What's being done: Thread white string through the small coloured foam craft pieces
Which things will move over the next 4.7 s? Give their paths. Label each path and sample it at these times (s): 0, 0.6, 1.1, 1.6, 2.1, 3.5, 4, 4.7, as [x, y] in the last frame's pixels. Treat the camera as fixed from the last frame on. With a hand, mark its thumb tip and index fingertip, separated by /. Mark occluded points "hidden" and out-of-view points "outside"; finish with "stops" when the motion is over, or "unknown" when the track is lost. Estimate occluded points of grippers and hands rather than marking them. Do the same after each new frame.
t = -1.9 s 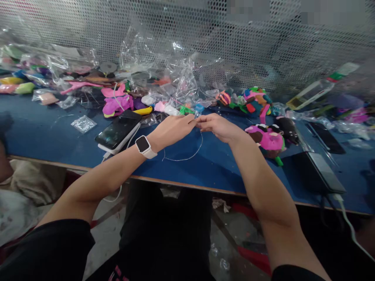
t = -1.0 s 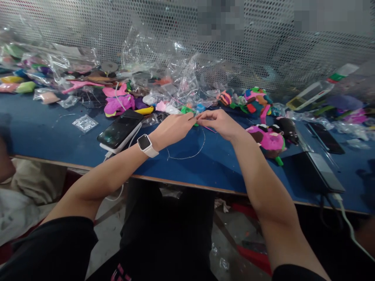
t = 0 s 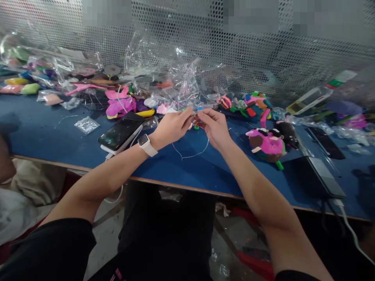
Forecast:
thin white string: [190, 156] [187, 154] [188, 155] [183, 154] [185, 153] [188, 148] [190, 149] [193, 151]
left hand: [190, 117]/[192, 118] [189, 116]/[189, 121] [190, 115]/[190, 117] [188, 115]/[189, 120] [194, 117]/[190, 118] [196, 115]/[195, 115] [190, 109]/[192, 115] [190, 112]/[195, 112]
right hand: [196, 112]/[196, 117] [196, 110]/[195, 120] [197, 108]/[196, 117] [196, 111]/[196, 118] [195, 112]/[196, 119] [200, 109]/[197, 112] [198, 110]/[195, 109] [198, 110]/[196, 113]

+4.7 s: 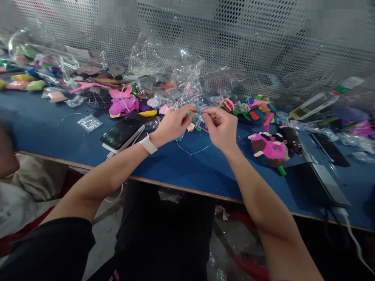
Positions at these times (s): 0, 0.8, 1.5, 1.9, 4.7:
thin white string: [195, 153] [197, 152] [198, 147] [198, 146] [198, 160]
left hand: [193, 114]/[197, 114] [196, 114]/[199, 123] [190, 115]/[193, 113] [185, 115]/[187, 120] [190, 127]/[187, 135]
right hand: [201, 112]/[199, 115] [207, 110]/[205, 112] [208, 107]/[207, 113] [209, 111]/[212, 109] unknown

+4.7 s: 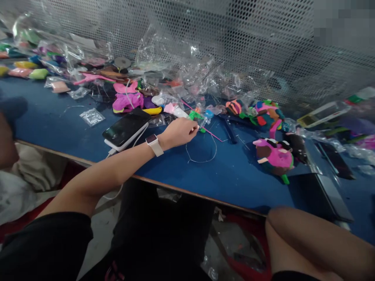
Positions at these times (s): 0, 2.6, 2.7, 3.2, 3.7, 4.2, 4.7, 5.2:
left hand: [195, 129]/[191, 136] [182, 118]/[184, 115] [182, 118]/[183, 115] [179, 117]/[183, 118] [190, 112]/[193, 115] [192, 135]/[194, 133] [190, 131]/[191, 132] [190, 124]/[188, 127]

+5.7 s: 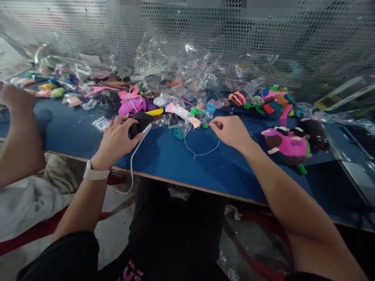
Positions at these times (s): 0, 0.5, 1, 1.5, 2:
left hand: [142, 133]/[138, 122] [140, 133]/[136, 122] [141, 133]/[137, 124] [143, 129]/[134, 115] [143, 131]/[135, 119]

